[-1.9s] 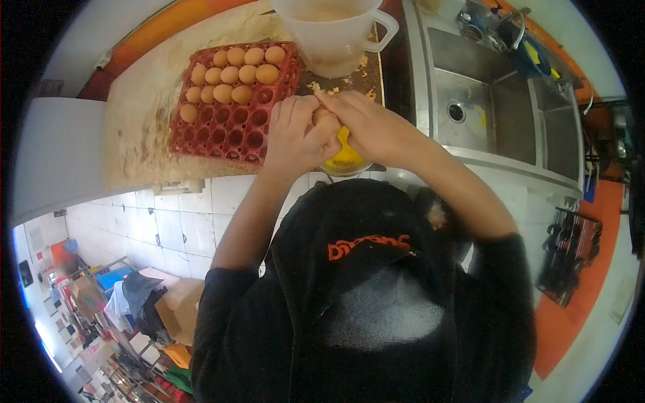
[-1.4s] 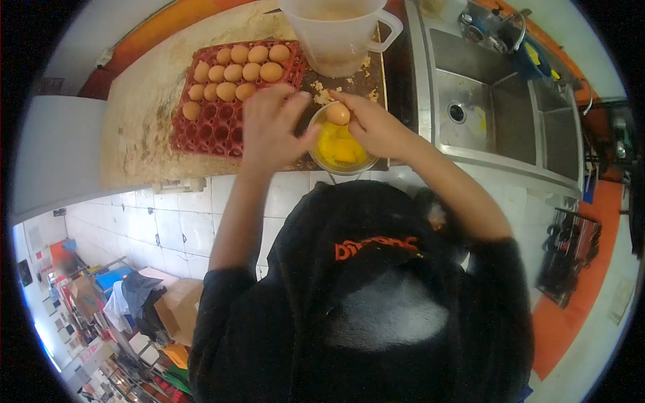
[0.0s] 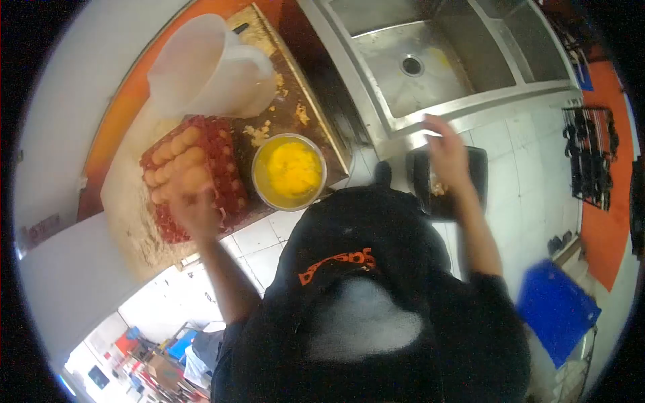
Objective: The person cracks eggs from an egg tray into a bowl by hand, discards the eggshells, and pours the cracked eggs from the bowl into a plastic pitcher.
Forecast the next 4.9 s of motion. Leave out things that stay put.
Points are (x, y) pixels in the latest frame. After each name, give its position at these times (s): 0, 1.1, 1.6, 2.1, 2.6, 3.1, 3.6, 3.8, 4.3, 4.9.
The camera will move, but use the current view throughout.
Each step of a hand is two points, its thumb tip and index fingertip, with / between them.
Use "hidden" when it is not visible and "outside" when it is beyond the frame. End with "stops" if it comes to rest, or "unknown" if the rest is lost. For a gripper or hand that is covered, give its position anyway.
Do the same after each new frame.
brown egg: (192, 181) (285, 139) (265, 166) (260, 171) (259, 175) (250, 177) (247, 180) (245, 182) (242, 190) (239, 195)
left hand: (200, 181)/(188, 169) (281, 169)/(265, 143) (267, 179)/(257, 154) (273, 179)/(258, 162) (270, 177)/(253, 166) (263, 177)/(244, 168) (258, 179)/(237, 171) (251, 183)/(234, 172) (246, 189)/(229, 180) (239, 192)/(224, 186)
right hand: (427, 139)/(423, 117) (288, 142)/(275, 125) (272, 176)/(259, 162) (263, 184)/(261, 167) (263, 179)/(262, 168) (253, 184)/(249, 173) (250, 186)/(242, 171) (249, 189)/(239, 175) (248, 189)/(222, 169) (245, 196)/(212, 176)

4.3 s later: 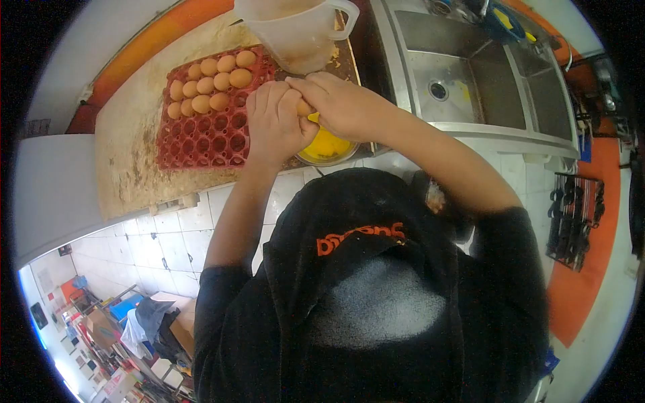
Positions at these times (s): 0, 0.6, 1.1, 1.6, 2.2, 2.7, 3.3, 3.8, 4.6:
brown egg: (303, 107) (306, 106) (313, 100) (445, 134) (531, 194) (558, 209) (541, 187) (539, 187) (545, 204)
left hand: (302, 112)/(299, 90) (298, 109)/(298, 88) (305, 110)/(309, 81) (434, 134)/(441, 120) (522, 189)/(532, 184) (546, 201)/(553, 194) (541, 188)/(544, 178) (540, 191)/(541, 179) (539, 201)/(541, 193)
right hand: (312, 108)/(294, 79) (312, 108)/(290, 75) (320, 102)/(302, 76) (450, 143)/(434, 138) (538, 205)/(527, 202) (569, 221)/(561, 232) (540, 221)/(535, 209) (512, 227)/(510, 219) (551, 213)/(554, 212)

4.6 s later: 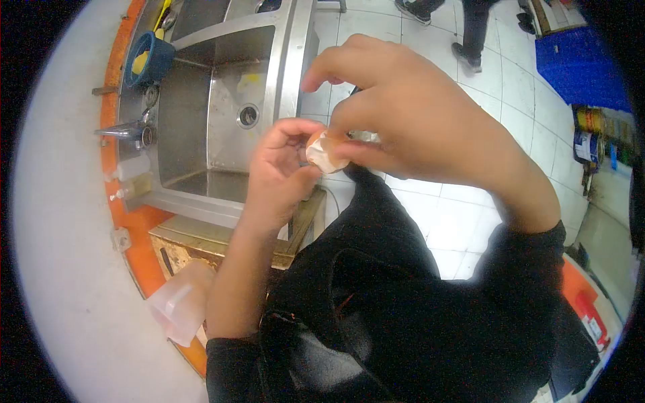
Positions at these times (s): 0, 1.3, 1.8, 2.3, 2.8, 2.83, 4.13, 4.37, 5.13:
brown egg: (328, 151) (240, 228) (235, 336) (246, 325) (240, 329) (239, 329) (248, 235) (311, 170) hidden
left hand: (320, 166)/(316, 125) (229, 235)/(230, 204) (239, 338)/(225, 332) (249, 329)/(239, 324) (244, 331)/(235, 328) (243, 331)/(234, 328) (250, 245)/(241, 231) (301, 200)/(295, 173) (231, 368)/(225, 367)
right hand: (347, 142)/(344, 130) (425, 154)/(422, 136) (412, 143)/(409, 139) (393, 134)/(390, 131) (414, 138)/(410, 135) (412, 136)/(408, 134) (411, 155)/(410, 151) (424, 157)/(425, 150) (481, 7)/outside

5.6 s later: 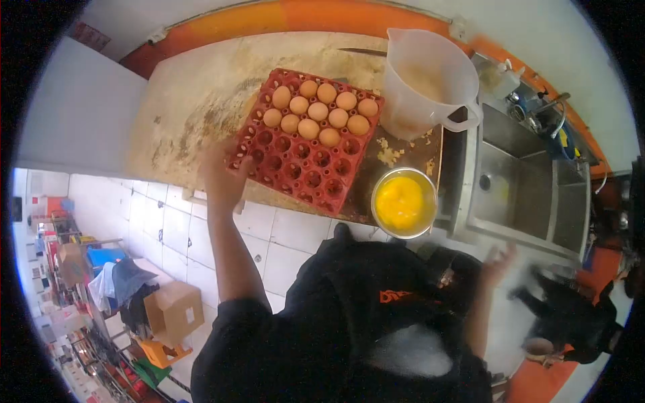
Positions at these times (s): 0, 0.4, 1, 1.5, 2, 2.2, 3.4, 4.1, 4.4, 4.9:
brown egg: (329, 137) hidden hidden hidden hidden hidden hidden (469, 215) (476, 225) (469, 230)
left hand: (248, 158)/(239, 142) (324, 147)/(325, 116) (303, 134)/(306, 109) (305, 129)/(302, 116) (317, 131)/(301, 109) (316, 130)/(302, 108) (304, 133)/(297, 113) (306, 135)/(304, 117) stops
right hand: (494, 246)/(508, 238) (357, 162)/(351, 150) (314, 138)/(321, 134) (321, 139)/(325, 135) (318, 142)/(321, 139) (320, 145)/(326, 142) (336, 146)/(337, 136) (474, 211)/(474, 206) (476, 222)/(485, 217) (469, 229)/(475, 223)

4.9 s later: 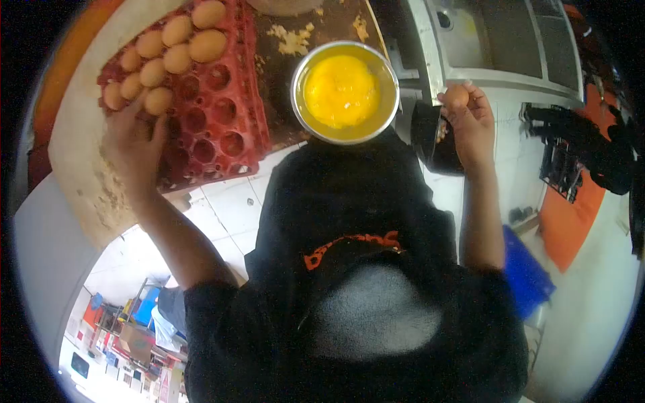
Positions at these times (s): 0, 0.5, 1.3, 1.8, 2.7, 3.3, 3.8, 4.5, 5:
brown egg: (456, 97) hidden hidden hidden hidden (609, 152) (489, 26) (503, 31) (499, 32)
left hand: (160, 113)/(144, 93) (154, 115)/(140, 103) (146, 116)/(135, 104) (138, 120)/(127, 111) (143, 189)/(131, 182) (161, 209)/(152, 203) (204, 207)/(194, 202) (224, 204)/(216, 198) (230, 194)/(222, 185)
right hand: (455, 98)/(460, 85) (405, 96)/(406, 92) (379, 102)/(377, 99) (582, 166)/(571, 167) (512, 119)/(511, 118) (614, 180)/(599, 96) (477, 26)/(483, 14) (507, 17)/(505, 20) (504, 21)/(502, 18)

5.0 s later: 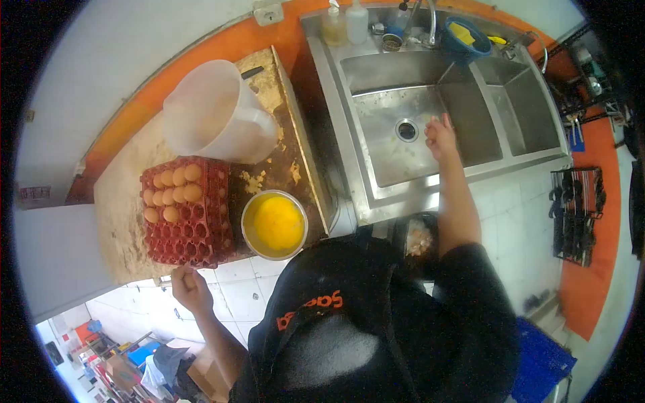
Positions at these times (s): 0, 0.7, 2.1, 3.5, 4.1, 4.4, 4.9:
brown egg: (432, 132) (307, 158) (232, 237) hidden hidden hidden hidden
brown egg: hidden hidden hidden (312, 223) (286, 228) (273, 230) (253, 234)
left hand: (193, 272)/(189, 266) (228, 236)/(226, 231) (237, 245)/(230, 237) (307, 208)/(326, 199) (273, 219)/(265, 203) (260, 232)/(250, 221) (259, 244)/(247, 224)
right hand: (433, 119)/(436, 114) (305, 166)/(305, 150) (240, 242)/(228, 230) (397, 246)/(401, 223) (310, 174)/(308, 156) (300, 168)/(299, 149) (244, 237)/(248, 231)

